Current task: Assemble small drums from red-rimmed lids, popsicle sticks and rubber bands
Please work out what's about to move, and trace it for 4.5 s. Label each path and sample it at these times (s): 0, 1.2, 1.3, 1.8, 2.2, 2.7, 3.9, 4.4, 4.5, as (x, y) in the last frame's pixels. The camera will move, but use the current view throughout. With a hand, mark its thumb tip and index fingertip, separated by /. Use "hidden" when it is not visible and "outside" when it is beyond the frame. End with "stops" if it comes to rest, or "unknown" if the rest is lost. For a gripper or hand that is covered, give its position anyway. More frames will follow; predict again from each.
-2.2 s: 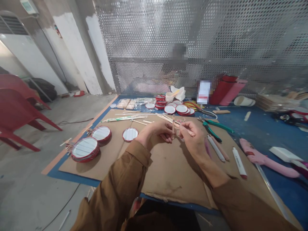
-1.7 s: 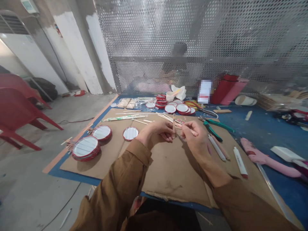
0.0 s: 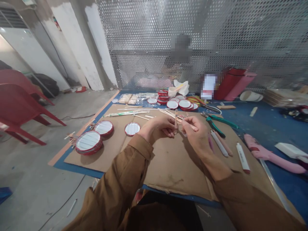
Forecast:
right hand: (183, 120)/(183, 123) (190, 117)/(186, 124) (189, 117)/(187, 122) (187, 120)/(186, 127) stops

